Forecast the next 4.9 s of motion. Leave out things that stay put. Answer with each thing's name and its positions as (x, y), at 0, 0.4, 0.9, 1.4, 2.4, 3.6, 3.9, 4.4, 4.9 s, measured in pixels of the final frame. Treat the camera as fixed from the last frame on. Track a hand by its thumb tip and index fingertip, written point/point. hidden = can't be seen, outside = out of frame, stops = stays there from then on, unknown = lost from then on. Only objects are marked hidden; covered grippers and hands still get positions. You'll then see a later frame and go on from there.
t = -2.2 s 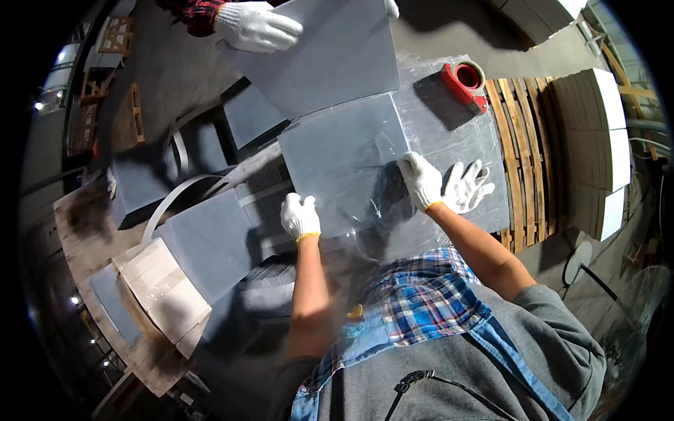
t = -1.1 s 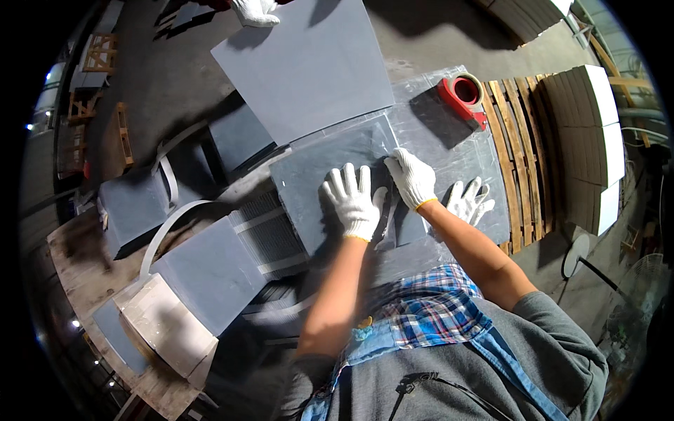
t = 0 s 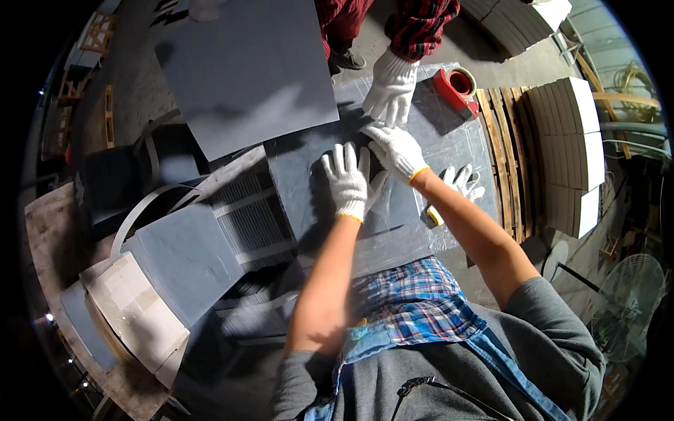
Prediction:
open cardboard box: (134, 317) (134, 317) (134, 317) (134, 317) (134, 317) (132, 315) (138, 283) (138, 292) (130, 331)
clear plastic sheet: (342, 184) (344, 202) (352, 232) hidden hidden hidden hidden hidden hidden
left hand: (381, 172)/(363, 149) (393, 218)/(399, 202) (407, 229)/(404, 216) (412, 229)/(405, 225) (375, 263)/(366, 266) (126, 332)/(123, 328) (145, 305)/(149, 307) (138, 304)/(141, 304) (100, 346)/(102, 346)
right hand: (373, 146)/(367, 129) (381, 146)/(368, 123) (391, 142)/(380, 114) (411, 141)/(405, 117) (424, 221)/(408, 193) (433, 198)/(434, 167) (437, 192)/(446, 163) (437, 185)/(452, 157) (450, 178)/(459, 157)

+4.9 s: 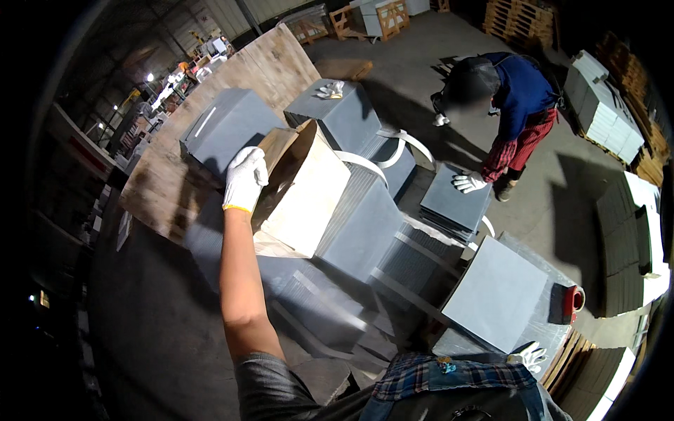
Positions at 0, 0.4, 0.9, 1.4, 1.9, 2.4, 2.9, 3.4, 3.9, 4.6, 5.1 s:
open cardboard box: (298, 189) (298, 183) (294, 183) (302, 181) (292, 188) (298, 183) (297, 185) (290, 188) (381, 239) (414, 258) (414, 260)
left hand: (265, 149)/(266, 152) (277, 193)/(271, 192) (281, 199)/(278, 200) (286, 177)/(287, 178) (268, 202)/(263, 205) (282, 179)/(278, 182) (255, 184)/(245, 161) (230, 149)/(226, 131) (331, 212)/(327, 187) (389, 261)/(378, 241) (421, 277)/(419, 266)
right hand: (525, 356)/(540, 348) (517, 359)/(537, 348) (511, 370)/(532, 359) (521, 359)/(540, 347) (504, 366)/(509, 367) (512, 352)/(516, 355) (489, 366)/(490, 364) (504, 356)/(538, 347) (508, 353)/(544, 345) (498, 375)/(497, 375) (497, 379)/(495, 378)

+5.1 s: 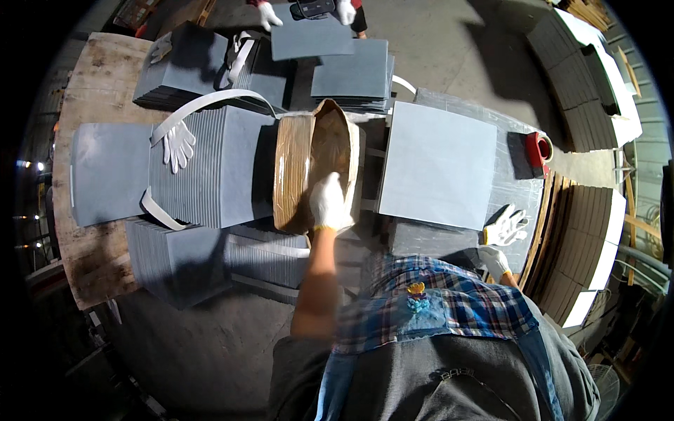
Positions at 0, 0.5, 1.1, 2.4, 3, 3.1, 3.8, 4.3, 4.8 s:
clear plastic sheet: hidden hidden (334, 183) (391, 165) (411, 168) (410, 167) (410, 170) (416, 164) (411, 170)
left hand: (339, 184)/(332, 173) (342, 175)/(337, 172) (338, 194)/(333, 201) (431, 224)/(429, 225) (452, 204)/(454, 201) (452, 204)/(453, 200) (434, 178)/(433, 162) (463, 178)/(448, 159) (432, 172)/(431, 161)
right hand: (482, 253)/(479, 251) (484, 274)/(483, 273) (439, 243)/(437, 235) (433, 151)/(429, 151) (457, 133)/(450, 135) (458, 134)/(450, 135) (472, 137)/(466, 133) (425, 173)/(423, 151) (458, 153)/(460, 135)

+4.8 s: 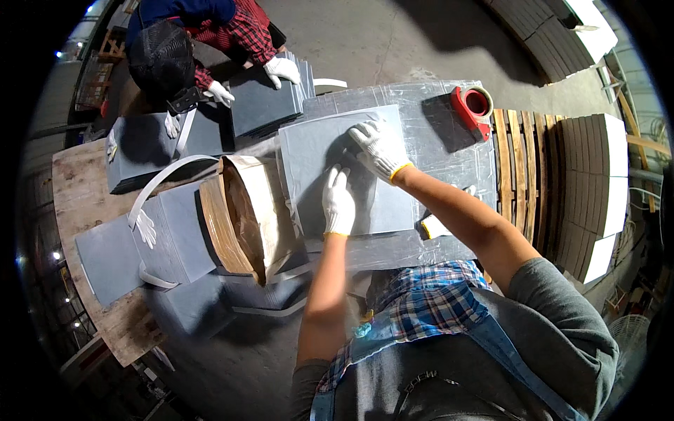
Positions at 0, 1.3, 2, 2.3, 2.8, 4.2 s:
left hand: (343, 180)/(342, 168) (390, 223)/(375, 182) (393, 208)/(380, 175) (380, 200)/(375, 176) (380, 192)/(380, 169) (376, 196)/(379, 173)
right hand: (359, 153)/(354, 133) (402, 175)/(376, 130) (407, 170)/(383, 122) stops

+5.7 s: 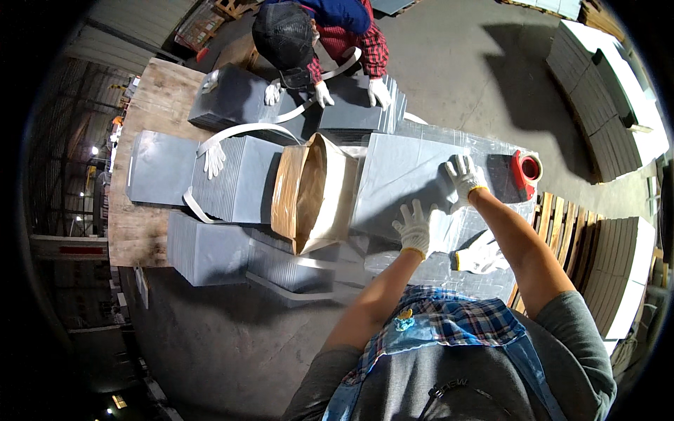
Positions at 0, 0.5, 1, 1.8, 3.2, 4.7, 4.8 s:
left hand: (426, 230)/(433, 204) (435, 241)/(431, 204) (429, 234)/(434, 204) (427, 226)/(434, 205) (265, 184)/(259, 165) (263, 211)/(262, 191) (254, 193)/(252, 172)
right hand: (455, 214)/(447, 162) (454, 215)/(447, 162) (455, 215)/(449, 163) (459, 211)/(450, 162) (466, 217)/(461, 165) (470, 220)/(465, 166) (472, 217)/(463, 163)

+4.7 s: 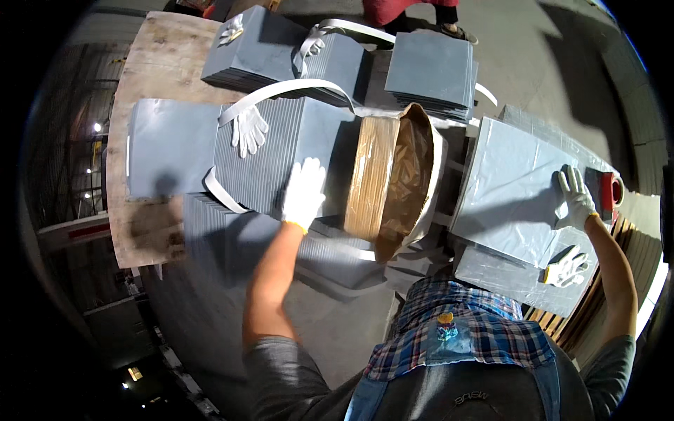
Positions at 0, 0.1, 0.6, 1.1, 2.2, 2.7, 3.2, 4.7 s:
clear plastic sheet-covered gray tile: hidden hidden hidden (507, 18) (507, 18) (507, 18) (507, 18) (486, 175)
left hand: (322, 198)/(320, 172) (312, 178)/(308, 149) (339, 246)/(336, 229) (327, 192)/(332, 183) (509, 278)/(522, 244) (504, 284)/(510, 252) (500, 283)/(499, 260) (469, 192)/(459, 189)
right hand: (560, 229)/(563, 170) (562, 228)/(564, 169) (561, 226)/(563, 168) (560, 226)/(564, 169) (545, 222)/(545, 166) (545, 214)/(552, 166) (551, 208)/(563, 173) (517, 260)/(548, 240)

